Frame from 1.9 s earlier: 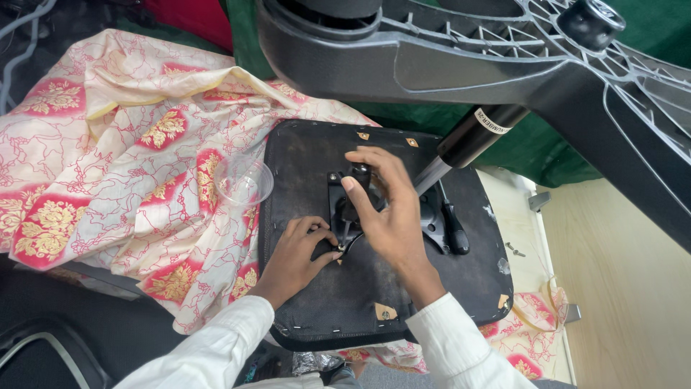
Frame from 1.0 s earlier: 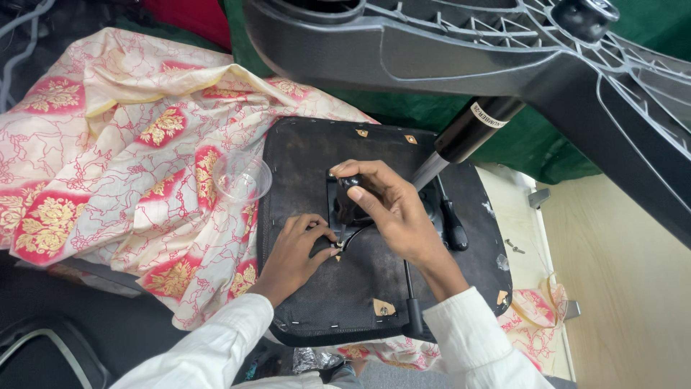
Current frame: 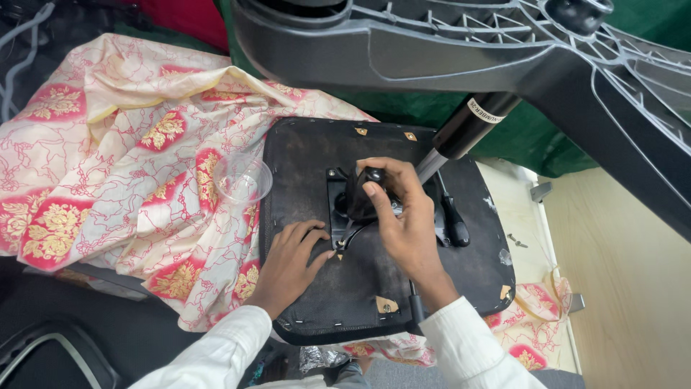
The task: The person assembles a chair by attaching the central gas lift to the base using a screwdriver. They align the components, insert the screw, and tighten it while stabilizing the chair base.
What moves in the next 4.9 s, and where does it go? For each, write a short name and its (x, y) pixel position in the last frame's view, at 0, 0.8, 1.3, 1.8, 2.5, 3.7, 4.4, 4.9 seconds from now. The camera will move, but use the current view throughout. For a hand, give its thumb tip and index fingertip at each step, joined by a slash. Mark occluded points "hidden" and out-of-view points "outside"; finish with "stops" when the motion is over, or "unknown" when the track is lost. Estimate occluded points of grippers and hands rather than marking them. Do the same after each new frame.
black-handled screwdriver: (362, 199) (370, 205) (358, 203) (367, 207) (376, 202) (362, 198) (356, 202) (377, 196)
left hand: (330, 255)/(323, 238) (330, 256)/(324, 240) (340, 249)/(338, 235) (341, 243)/(340, 237) (335, 260)/(330, 236) stops
right hand: (367, 185)/(369, 164) (375, 185)/(384, 171) (365, 189)/(353, 172) (362, 185)/(375, 173) (392, 184)/(392, 168) (369, 180)/(368, 163) (350, 187)/(365, 169) (389, 179)/(381, 159)

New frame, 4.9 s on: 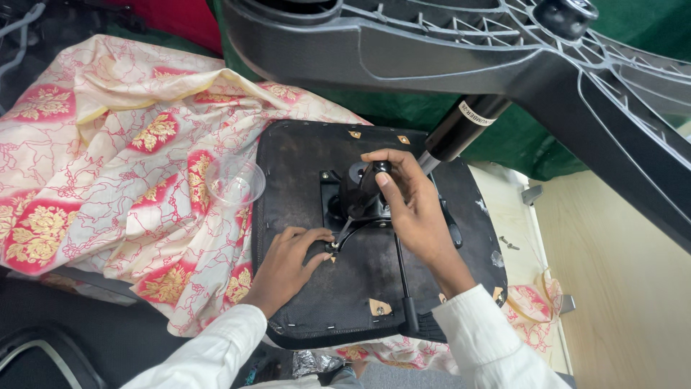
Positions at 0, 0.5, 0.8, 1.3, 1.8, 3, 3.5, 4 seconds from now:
black-handled screwdriver: (366, 192) (355, 205) (350, 206) (355, 200) (359, 203) (357, 197) (351, 196) (380, 196)
left hand: (326, 258)/(328, 236) (325, 257)/(326, 234) (323, 257)/(313, 220) (326, 254)/(321, 226) (355, 229)/(358, 202) (359, 218)/(365, 199) (344, 209)/(340, 197) (370, 222)/(372, 197)
right hand: (376, 175)/(368, 155) (346, 180)/(359, 172) (344, 196)/(367, 166) (362, 187)/(372, 170) (349, 184)/(370, 177) (347, 182)/(357, 161) (340, 187)/(344, 167) (371, 184)/(378, 169)

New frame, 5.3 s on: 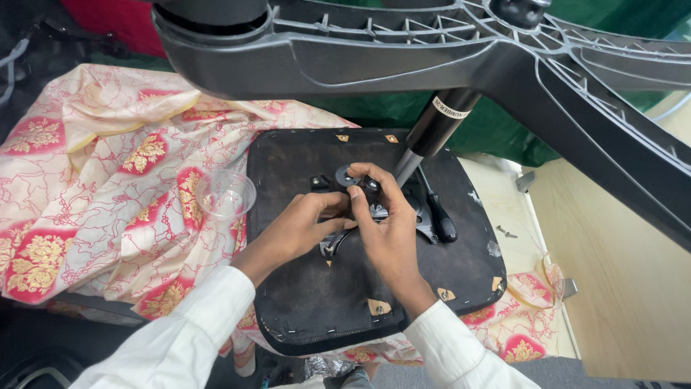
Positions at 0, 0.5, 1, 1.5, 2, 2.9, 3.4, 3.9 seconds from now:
left hand: (351, 224)/(357, 206) (341, 232)/(332, 214) (344, 222)/(346, 156) (356, 217)/(378, 166) (348, 228)/(342, 184) (336, 225)/(336, 190) (343, 224)/(337, 190) (349, 229)/(346, 210)
right hand: (353, 191)/(354, 168) (338, 193)/(339, 176) (338, 194)/(342, 182) (348, 199)/(353, 178) (356, 193)/(362, 165) (338, 198)/(341, 166) (342, 194)/(348, 163) (338, 193)/(346, 162)

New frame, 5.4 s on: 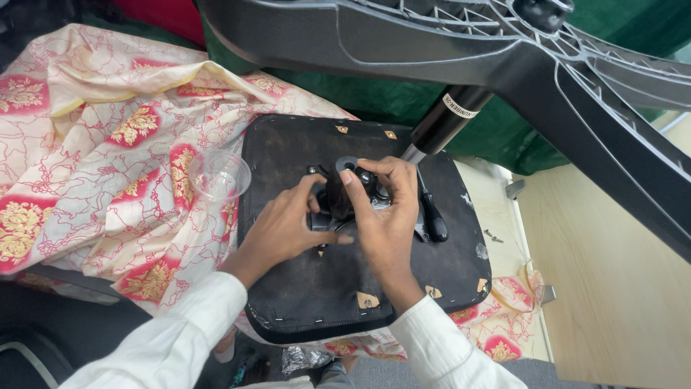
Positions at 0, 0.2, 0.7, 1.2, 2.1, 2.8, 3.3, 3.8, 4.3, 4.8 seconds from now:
black-handled screwdriver: (357, 189) (358, 189) (356, 187) (344, 191) (339, 193) (319, 194) (341, 187) (337, 186) (362, 194) (375, 196)
left hand: (341, 242)/(318, 186) (304, 262)/(290, 214) (301, 260)/(286, 217) (301, 260)/(285, 217) (311, 249)/(307, 237) (317, 249)/(312, 237) (316, 250)/(314, 235) (315, 249)/(311, 234) (313, 247)/(317, 233) (322, 243)/(321, 232)
right hand: (346, 176)/(358, 167) (353, 175)/(360, 158) (348, 172)/(362, 168) (340, 172)/(356, 158) (348, 178)/(346, 157) (322, 176)/(314, 157) (343, 170)/(349, 148) (333, 169)/(344, 144) (345, 196)/(374, 160) (362, 197)/(397, 168)

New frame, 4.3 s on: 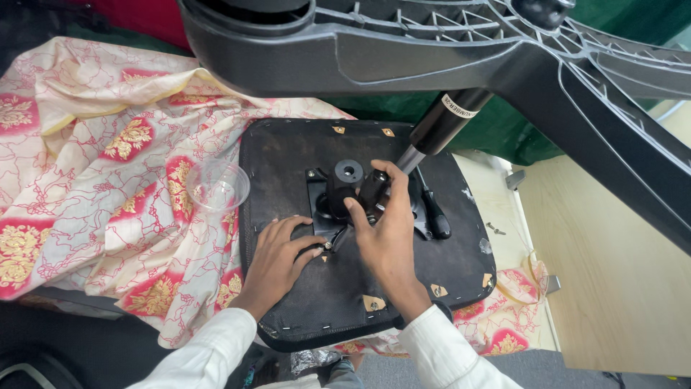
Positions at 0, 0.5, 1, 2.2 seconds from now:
black-handled screwdriver: (366, 199) (379, 200) (378, 207) (374, 210)
right hand: (348, 201)/(376, 164) (366, 202)/(400, 171) (364, 209)/(396, 181) (361, 213)/(387, 180)

